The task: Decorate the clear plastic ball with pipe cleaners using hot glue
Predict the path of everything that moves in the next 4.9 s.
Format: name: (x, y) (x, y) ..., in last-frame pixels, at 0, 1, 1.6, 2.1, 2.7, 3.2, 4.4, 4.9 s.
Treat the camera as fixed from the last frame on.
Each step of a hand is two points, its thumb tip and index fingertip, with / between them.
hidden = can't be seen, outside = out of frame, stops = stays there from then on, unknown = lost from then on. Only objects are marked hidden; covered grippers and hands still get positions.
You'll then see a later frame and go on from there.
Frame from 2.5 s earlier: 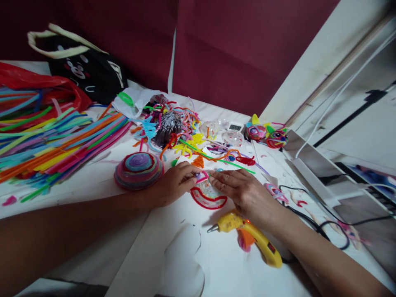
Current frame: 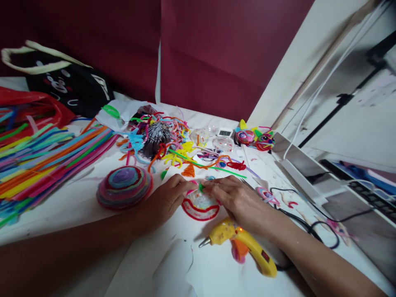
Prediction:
right hand: (214, 204)/(202, 195) (213, 205)/(202, 197) (214, 203)/(204, 198) (214, 203)/(203, 197) (212, 206)/(199, 192) (210, 207)/(199, 194) (218, 201)/(201, 194) (232, 187)/(215, 182)

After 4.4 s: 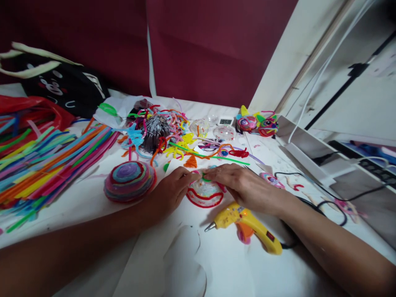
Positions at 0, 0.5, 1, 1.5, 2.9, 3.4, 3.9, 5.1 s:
yellow hot glue gun: (245, 222) (245, 222) (243, 216) (242, 218) (296, 233) (303, 234) (267, 235) (228, 236)
clear plastic ball with pipe cleaner face: (205, 190) (206, 188) (207, 187) (206, 188) (215, 194) stops
left hand: (189, 185)/(201, 179) (189, 184)/(201, 177) (188, 183)/(201, 175) (187, 183)/(201, 176) (197, 193)/(209, 182) (199, 194)/(211, 184) (202, 188)/(209, 185) (197, 194)/(212, 185)
right hand: (219, 187)/(202, 182) (232, 173)/(215, 169) (253, 226)/(248, 214) (254, 235)/(258, 231) (342, 287)/(323, 237) (305, 262)/(299, 227) (261, 247)/(266, 250) (237, 241)/(231, 224)

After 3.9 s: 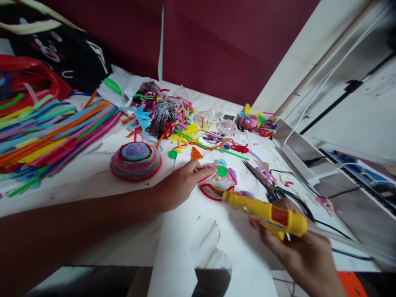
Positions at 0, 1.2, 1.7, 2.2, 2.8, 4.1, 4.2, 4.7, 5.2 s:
yellow hot glue gun: (267, 214) (233, 214) (229, 213) (228, 214) (227, 214) (226, 215) (228, 215) (232, 214) (228, 216)
left hand: (210, 173)/(215, 172) (203, 178)/(217, 172) (203, 179)/(217, 172) (204, 179)/(217, 172) (206, 178)/(217, 172) (203, 179)/(218, 173) stops
right hand: (259, 226)/(264, 228) (240, 219)/(235, 206) (239, 220)/(230, 207) (238, 219)/(228, 209) (235, 219)/(227, 208) (235, 220)/(229, 207) (236, 218)/(230, 207) (240, 218)/(234, 204) (235, 219)/(231, 205)

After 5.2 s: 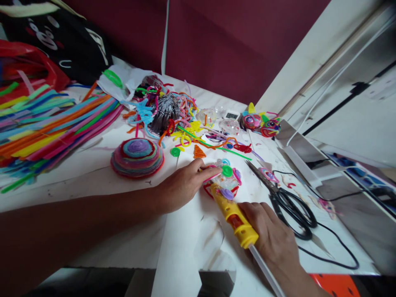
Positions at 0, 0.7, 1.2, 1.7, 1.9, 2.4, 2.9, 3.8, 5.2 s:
yellow hot glue gun: (235, 218) (234, 218) (239, 217) (260, 215) (272, 214) (268, 214) (254, 223) (250, 222) (250, 222)
left hand: (206, 178)/(221, 171) (206, 179)/(221, 172) (207, 179)/(222, 172) (213, 178)/(222, 172) (215, 176)/(220, 172) (216, 176)/(221, 173) (212, 181)/(223, 174) (214, 181)/(224, 174) (209, 177)/(222, 165)
right hand: (241, 222)/(236, 207) (241, 222)/(237, 207) (246, 221)/(241, 208) (256, 222)/(254, 209) (261, 225)/(258, 216) (261, 229)/(254, 224) (259, 232)/(253, 229) (261, 194)/(250, 188) (232, 186)/(223, 175)

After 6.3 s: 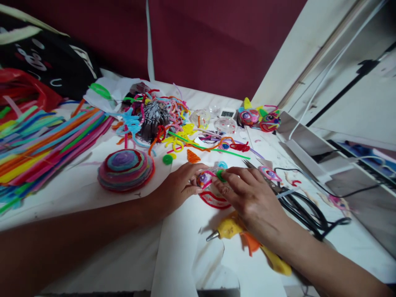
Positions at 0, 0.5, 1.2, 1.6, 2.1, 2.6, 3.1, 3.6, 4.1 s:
left hand: (198, 189)/(208, 168) (200, 191)/(207, 171) (198, 191)/(205, 174) stops

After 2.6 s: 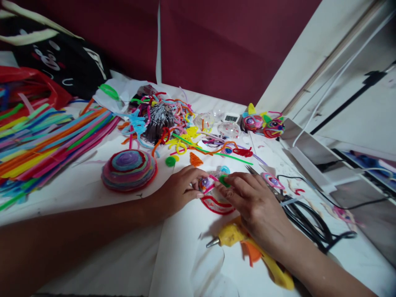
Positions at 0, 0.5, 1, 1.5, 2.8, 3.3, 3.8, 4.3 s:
right hand: (226, 198)/(216, 188) (224, 199)/(216, 187) (221, 196)/(214, 186) (218, 197)/(214, 188) (218, 197)/(212, 187) (214, 200)/(214, 187) stops

